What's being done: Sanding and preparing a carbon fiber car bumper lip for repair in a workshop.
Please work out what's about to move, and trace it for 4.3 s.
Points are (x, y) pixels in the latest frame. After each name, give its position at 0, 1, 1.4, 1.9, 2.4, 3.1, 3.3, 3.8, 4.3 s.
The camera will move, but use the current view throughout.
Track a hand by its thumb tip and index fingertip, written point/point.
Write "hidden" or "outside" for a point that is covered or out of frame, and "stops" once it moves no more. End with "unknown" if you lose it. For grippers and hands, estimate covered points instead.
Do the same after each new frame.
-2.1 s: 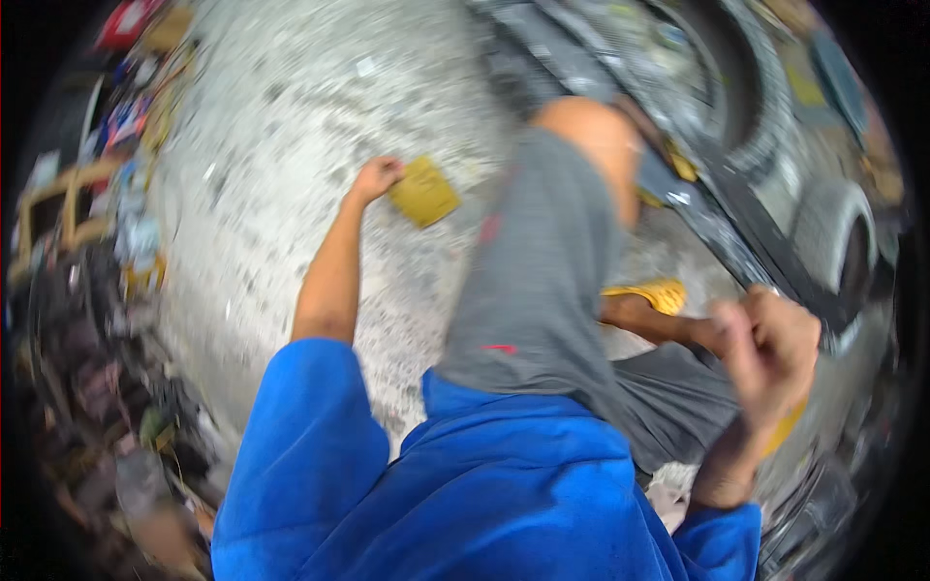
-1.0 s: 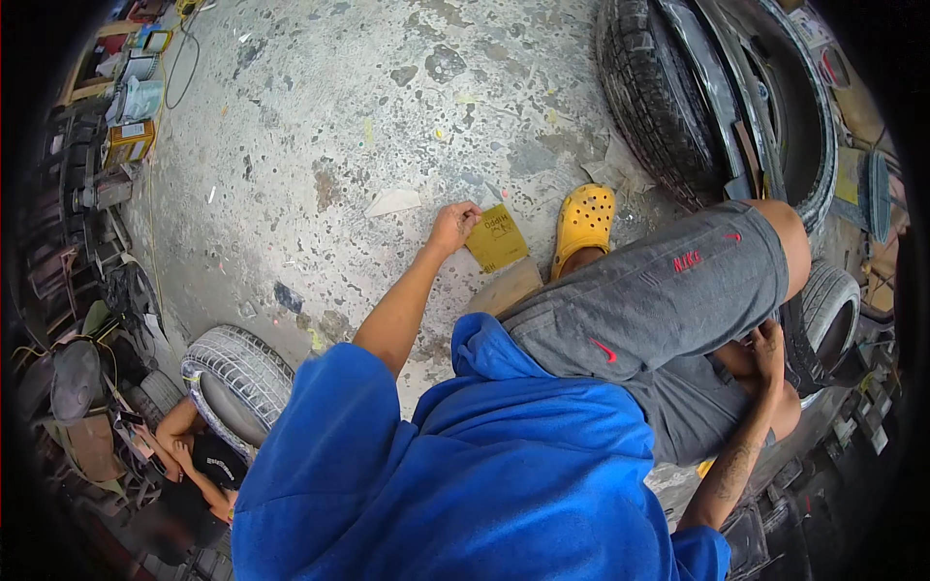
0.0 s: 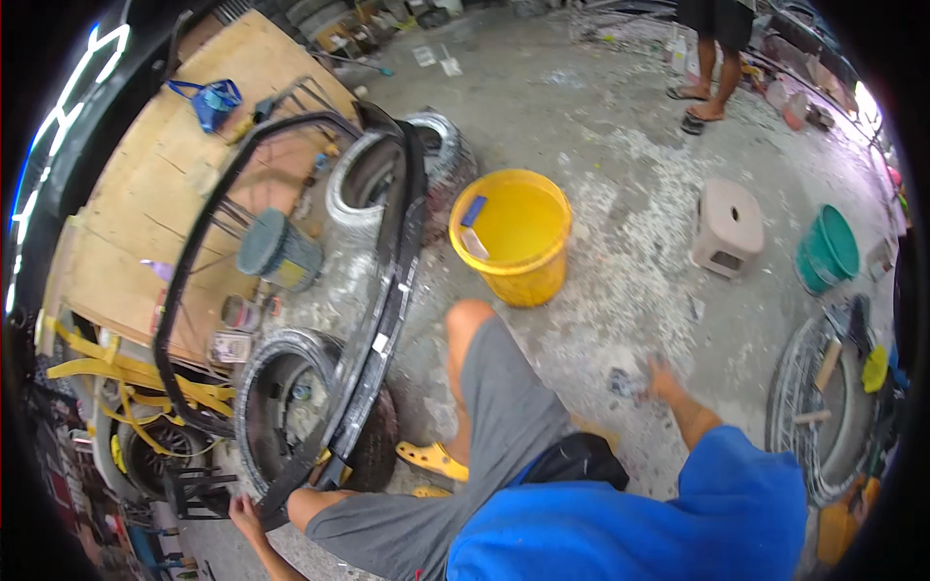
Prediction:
tan wooden block: (522, 522) (522, 522) (522, 522) (521, 535) (517, 544) (487, 537) (487, 537) hidden hidden
left hand: (242, 492)/(249, 501) (470, 460)/(468, 463) (404, 538)/(408, 543) (501, 537)/(479, 560) (484, 537)/(480, 539) (370, 532)/(368, 532) (339, 501)/(320, 495) (349, 482)/(325, 456) (345, 484)/(331, 466)
right hand: (635, 402)/(648, 351) (661, 393)/(671, 354) (572, 277)/(568, 274) (499, 560)/(502, 534) (498, 564)/(516, 531) (446, 554)/(445, 541) (451, 552)/(451, 537) (411, 410)/(408, 406) (500, 268)/(515, 245)

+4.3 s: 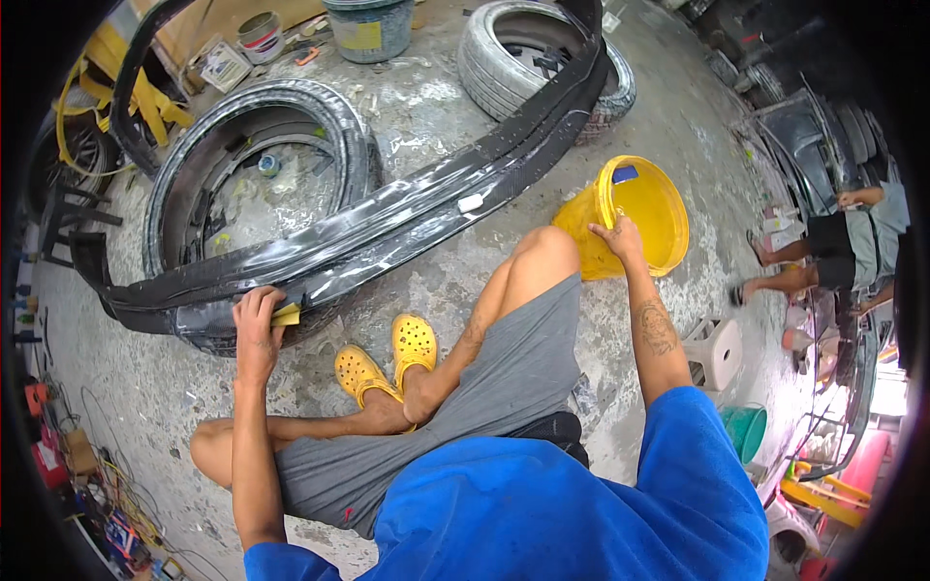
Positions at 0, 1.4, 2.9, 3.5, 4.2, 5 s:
dark sandpaper with yellow backing: (285, 312) (196, 350) (178, 378) (281, 327) (329, 312) (355, 294)
brown flat sanding stick: hidden (236, 375) (212, 381) (302, 313) (319, 334) (302, 318)
left hand: (280, 327)/(279, 298) (197, 346)/(208, 341) (172, 366)/(182, 361) (291, 331)/(284, 321) (324, 342)/(318, 326) (287, 305)/(295, 298)
right hand: (588, 228)/(610, 223) (629, 209)/(617, 228) (288, 263)/(288, 215) (307, 323)/(298, 297) (351, 303)/(348, 288) (369, 289)/(373, 280)

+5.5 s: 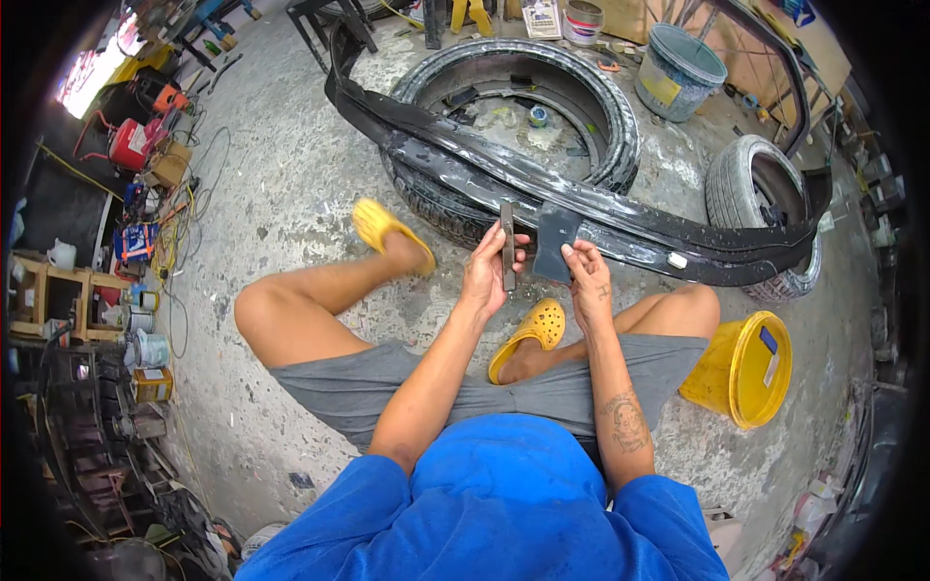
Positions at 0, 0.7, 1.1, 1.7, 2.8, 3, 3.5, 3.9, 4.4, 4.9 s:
dark sandpaper with yellow backing: (555, 243) (542, 242) (537, 239) (523, 237) (498, 238) (502, 241) (508, 242) (497, 259) stops
brown flat sanding stick: (507, 245) (482, 244) (467, 241) (458, 249) (463, 253) (477, 257) (460, 256) (484, 257) (492, 297) (490, 300)
left hand: (499, 230)/(509, 217) (471, 231)/(480, 216) (453, 230)/(447, 217) (466, 256)/(443, 221) (439, 250)/(424, 251) (449, 254)/(438, 252) (453, 241)/(463, 233) (479, 241)/(482, 228) (476, 249)/(494, 243) (470, 248)/(492, 242)
right hand: (565, 250)/(570, 245) (552, 246)/(558, 243) (547, 239)/(554, 235) (532, 239)/(539, 234) (496, 265)/(500, 243) (500, 263)/(504, 244) (512, 257)/(512, 237) (513, 243)/(522, 237) (513, 223)/(517, 233) (517, 224)/(520, 231)

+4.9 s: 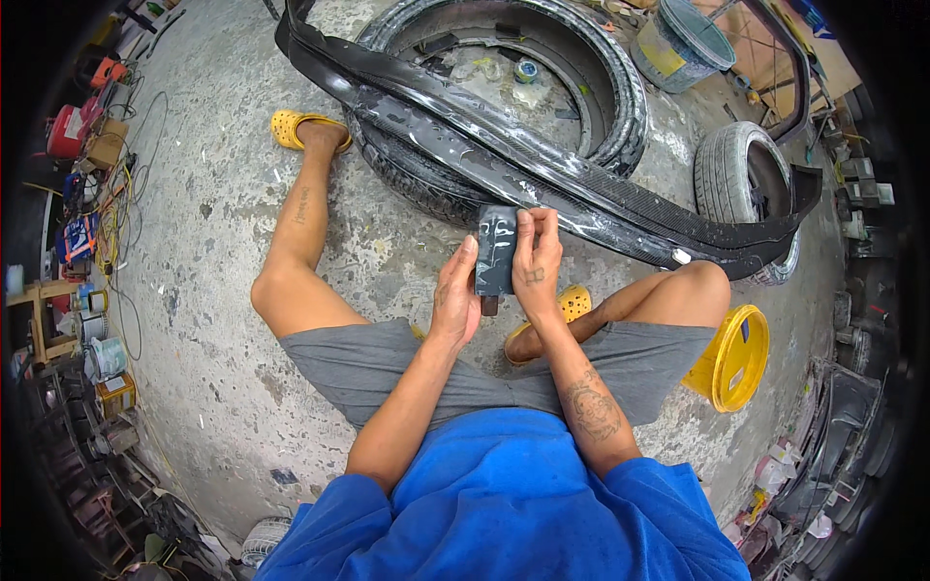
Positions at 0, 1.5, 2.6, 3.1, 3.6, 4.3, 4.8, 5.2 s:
dark sandpaper with yellow backing: (497, 250) (491, 260) (471, 249) (471, 247) (503, 245) (498, 258) (522, 275) (531, 275)
brown flat sanding stick: (490, 301) (464, 283) (483, 296) (477, 297) (479, 267) hidden hidden hidden
small white soap bar: (680, 256) (680, 256) (680, 256) (680, 256) (680, 256) (680, 256) (682, 263) (533, 131)
left hand: (468, 240)/(489, 229) (470, 241)/(473, 222) (455, 241)/(477, 229) (463, 243)/(477, 231) (501, 258)/(492, 229) (495, 265)/(492, 248) (526, 281)/(527, 263) (534, 280)/(535, 264)
right hand: (523, 213)/(524, 219) (511, 229)/(514, 238) (492, 210)/(502, 214) (496, 212)/(502, 207) (504, 245)/(506, 235) (580, 253)/(586, 241) (675, 259)/(691, 264) (546, 160)/(544, 127)

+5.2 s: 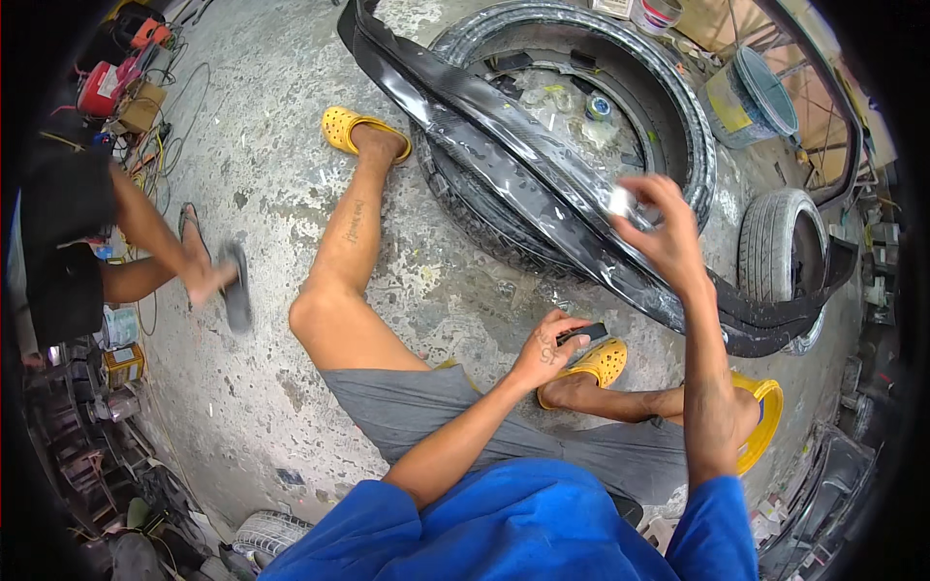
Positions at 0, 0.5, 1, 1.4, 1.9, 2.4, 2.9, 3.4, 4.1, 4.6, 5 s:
dark sandpaper with yellow backing: (583, 334) (580, 330) (580, 331) (576, 328) (551, 325) (578, 310) (714, 237) (547, 214) (467, 165) stops
small white soap bar: (623, 202) (460, 129) (490, 150) (629, 241) (734, 338) stops
left hand: (585, 340)/(588, 323) (582, 337)/(585, 319) (583, 337)/(586, 318) (578, 339)/(578, 321) (549, 332)/(548, 315) (582, 320)/(580, 299) (725, 225)/(719, 218) (559, 228)/(544, 210) (468, 173)/(469, 152) (467, 166)/(459, 141) (470, 166)/(473, 153)
right hand: (625, 229)/(630, 194) (483, 143)/(452, 126) (507, 154)/(506, 155) (630, 259)/(620, 227) (719, 333)/(732, 332) (731, 413)/(722, 415) (774, 255)/(756, 248) (615, 240)/(633, 195) (597, 257)/(619, 199) stops

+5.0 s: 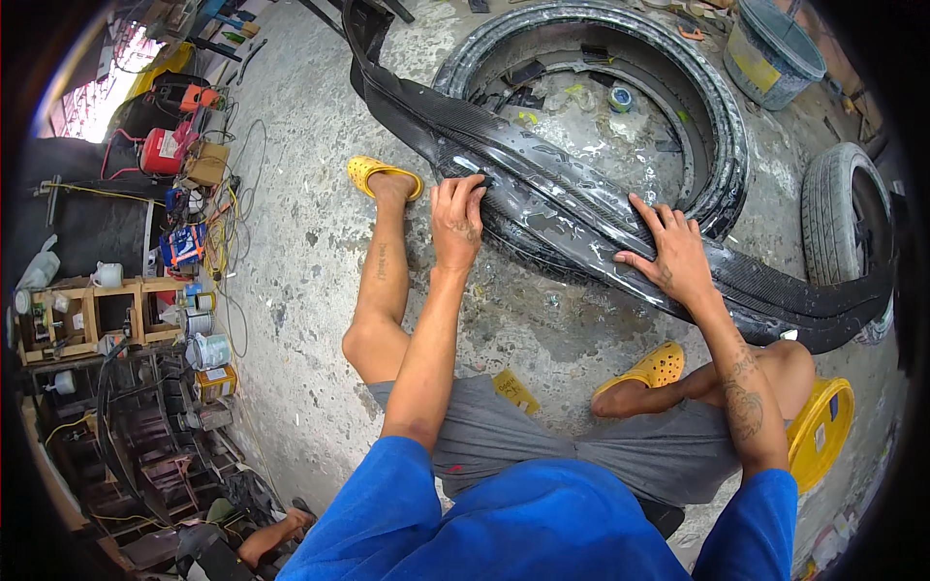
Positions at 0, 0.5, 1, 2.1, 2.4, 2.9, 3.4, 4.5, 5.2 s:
dark sandpaper with yellow backing: (477, 184) (480, 183) (453, 175) hidden hidden hidden hidden hidden hidden
left hand: (480, 190)/(479, 178) (483, 191)/(482, 182) (459, 172)/(458, 165) (467, 170)/(469, 166) (474, 173)/(477, 169) (483, 178)/(487, 174) (497, 186)/(500, 182) stops

